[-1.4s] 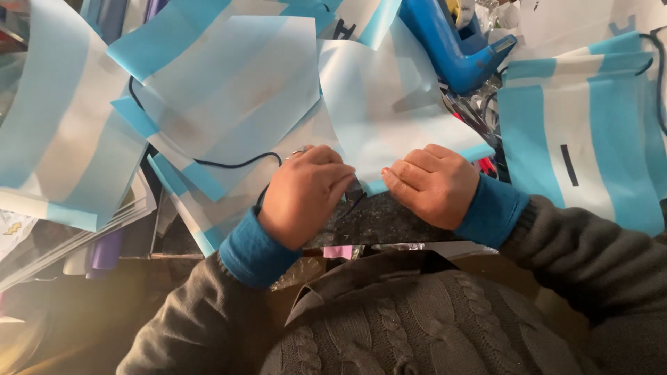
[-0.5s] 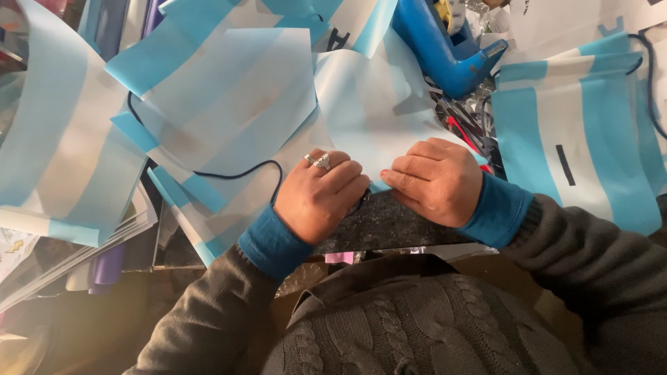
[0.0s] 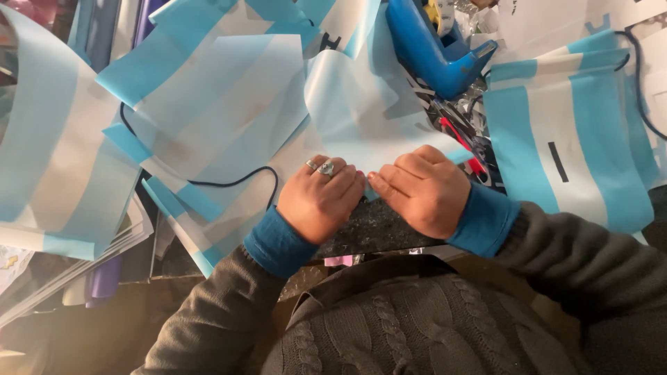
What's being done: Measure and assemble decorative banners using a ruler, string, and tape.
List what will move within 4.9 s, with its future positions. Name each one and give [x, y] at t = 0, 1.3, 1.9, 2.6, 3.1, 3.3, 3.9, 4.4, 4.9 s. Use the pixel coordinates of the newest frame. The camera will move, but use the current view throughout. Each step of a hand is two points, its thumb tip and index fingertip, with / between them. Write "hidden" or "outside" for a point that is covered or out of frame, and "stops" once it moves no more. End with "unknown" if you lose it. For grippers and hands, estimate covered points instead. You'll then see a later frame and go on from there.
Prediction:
blue and white striped pennant: [375, 120] [371, 122] [368, 183] [349, 182] [338, 182] [338, 182] [340, 184] [339, 184] [335, 180]
cut-out letter M with white backing: hidden hidden hidden hidden [405, 81] [405, 66] [418, 48] [420, 36] [406, 80]
black cord: [255, 171] [266, 165] [312, 142] [294, 155] [279, 157] [280, 159] [281, 159] [282, 160] [277, 158]
left hand: [356, 186]/[360, 177] [351, 163]/[354, 155] [309, 151]/[319, 156] [294, 172]/[284, 160] [281, 173]/[269, 158] [282, 174]/[267, 156] [282, 176]/[265, 155] [283, 178]/[265, 155] [276, 177]/[258, 155]
right hand: [389, 192]/[373, 174] [424, 128]/[425, 114] unknown

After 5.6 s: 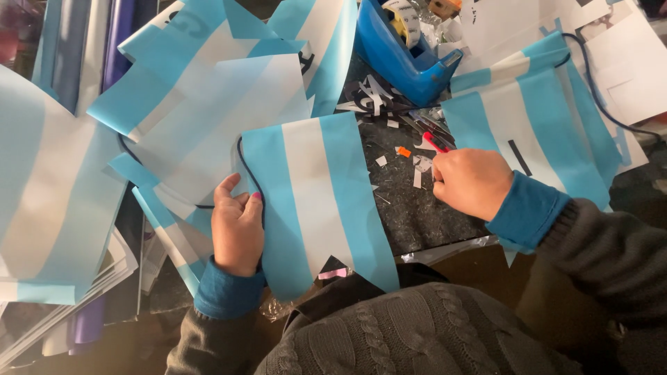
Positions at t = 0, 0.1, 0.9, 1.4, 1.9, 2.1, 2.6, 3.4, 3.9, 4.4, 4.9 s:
bunch of black cut-out letters: hidden hidden hidden hidden [362, 92] [365, 81] [361, 79] [363, 93] [364, 83] [363, 86] [373, 74]
right hand: [437, 181]/[443, 178] [429, 177]/[437, 169] [443, 168]/[461, 152] [418, 124]/[419, 120] [367, 95]/[376, 77] [374, 71]/[374, 54] [371, 75]/[370, 63] [388, 96]/[386, 85] [381, 62]/[381, 52] [385, 97]/[384, 86] [384, 54]/[386, 51]

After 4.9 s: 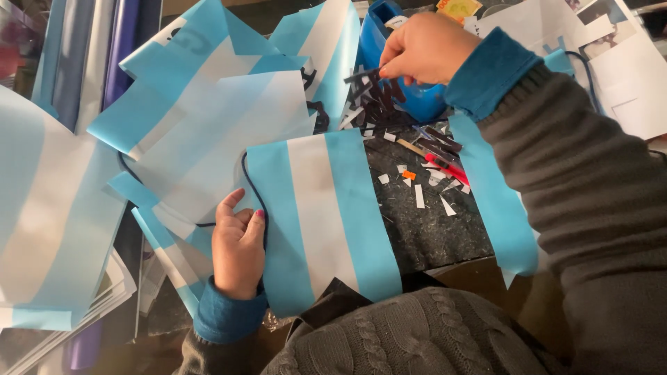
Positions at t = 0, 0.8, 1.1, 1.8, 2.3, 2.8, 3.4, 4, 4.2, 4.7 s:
blue and white striped pennant: [319, 210] [320, 209] [318, 210] [319, 209] [318, 208] [318, 210] [331, 224] [324, 221] stops
blue tape dispenser: [386, 50] [386, 50] [386, 50] [398, 61] [402, 62] [424, 45] [408, 26] stops
bunch of black cut-out letters: [373, 92] [348, 97] [342, 104] [335, 108] [335, 108] [335, 108] [335, 108] [346, 108] [359, 97] [344, 86]
left hand: [259, 214]/[241, 193] [258, 213]/[241, 193] [258, 214]/[240, 193] [258, 213]/[240, 193] [257, 214]/[239, 195] [255, 213]/[249, 203] [267, 226]/[258, 203] [262, 225]/[253, 196] stops
right hand: [384, 72]/[386, 70] [371, 82]/[372, 72] [366, 110]/[366, 93] [382, 74]/[397, 44] [388, 69]/[422, 22] [401, 39]/[421, 9] [377, 110]/[373, 105] [350, 108]/[362, 102] [368, 89]/[377, 89] [355, 75]/[350, 66]

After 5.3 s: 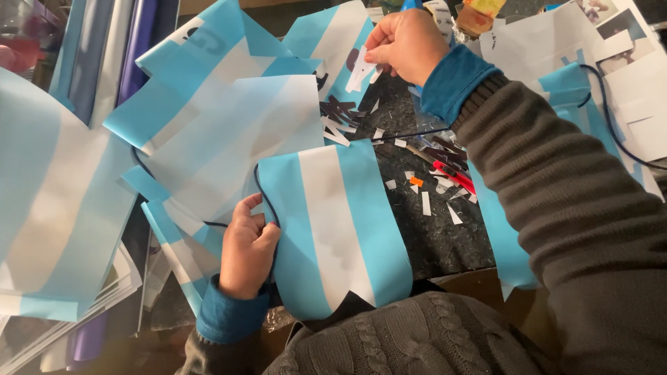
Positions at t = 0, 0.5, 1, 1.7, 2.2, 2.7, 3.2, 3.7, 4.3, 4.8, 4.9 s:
blue and white striped pennant: [332, 223] [332, 223] [331, 223] [347, 214] [347, 214] [347, 214] [347, 214] [347, 214] [353, 195] [347, 195] [343, 191]
bunch of black cut-out letters: [361, 71] [360, 64] [349, 93] [349, 99] stops
white paper scrap: hidden hidden hidden [338, 106] [359, 60] [383, 87] [403, 111] hidden hidden hidden hidden
white paper backing piece: [337, 130] [337, 130] [337, 130] [337, 130] [347, 107] [356, 87] [392, 113] hidden hidden hidden hidden
left hand: [272, 226]/[263, 198] [271, 225]/[264, 198] [271, 225]/[262, 198] [255, 217]/[229, 188] [345, 138]/[345, 119] [345, 76]/[356, 81] [391, 114]/[398, 114] [465, 266]/[479, 249] [405, 276]/[431, 237] [400, 283]/[391, 248] [402, 276]/[385, 245]
right hand: [366, 55]/[370, 51] [365, 60]/[354, 49] [367, 77]/[363, 74] [347, 106]/[350, 99] [366, 65]/[363, 64] [393, 88]/[391, 93] [401, 123]/[408, 107] [496, 267]/[480, 237] outside unknown

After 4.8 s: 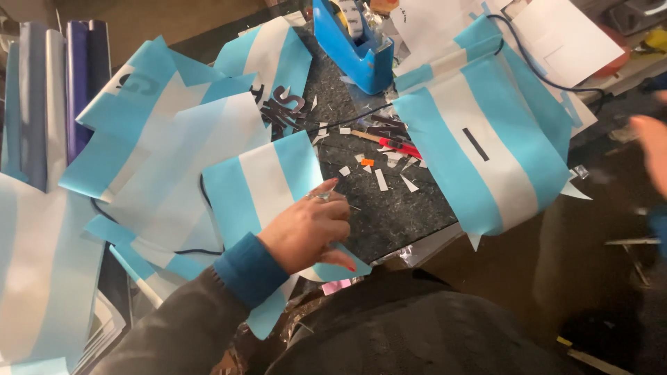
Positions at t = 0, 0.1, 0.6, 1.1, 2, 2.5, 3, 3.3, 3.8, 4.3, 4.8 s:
blue and white striped pennant: [273, 203] [270, 200] [262, 209] [266, 221] stops
clear ruler with orange sticker: [368, 162] [368, 162] [368, 162] [368, 162] [368, 162] [368, 162] [368, 162] [354, 156] [351, 132] [284, 113] [251, 237]
black cut-out letter T: hidden hidden hidden [369, 123] [261, 246] [269, 270] [264, 279] [257, 282] [253, 283] [237, 286] [251, 255]
left hand: [350, 273]/[335, 242] [350, 265]/[329, 241] [358, 273]/[339, 242] [326, 263]/[321, 241] [260, 242]/[268, 232] [271, 265]/[274, 264] [265, 275]/[270, 273] [257, 279]/[263, 275] [253, 280]/[259, 276] [238, 285]/[241, 284] [246, 261]/[242, 259]

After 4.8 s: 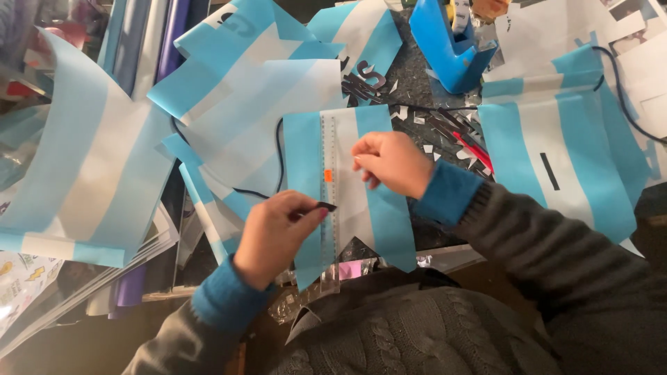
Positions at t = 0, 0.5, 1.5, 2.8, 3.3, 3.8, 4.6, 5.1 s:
black cut-out letter T: [325, 208] [344, 189] [350, 148] [357, 155] [357, 153] [351, 150] [354, 172] [353, 172]
left hand: [321, 212]/[316, 209] [347, 193]/[346, 200] [333, 212]/[331, 131] [335, 206]/[336, 130] stops
right hand: [357, 161]/[352, 160] [361, 185]/[356, 190] [356, 135]/[365, 142] [364, 145]/[368, 144] [365, 144]/[371, 143] [359, 135]/[363, 141] [358, 157]/[365, 161] [357, 157]/[366, 162]

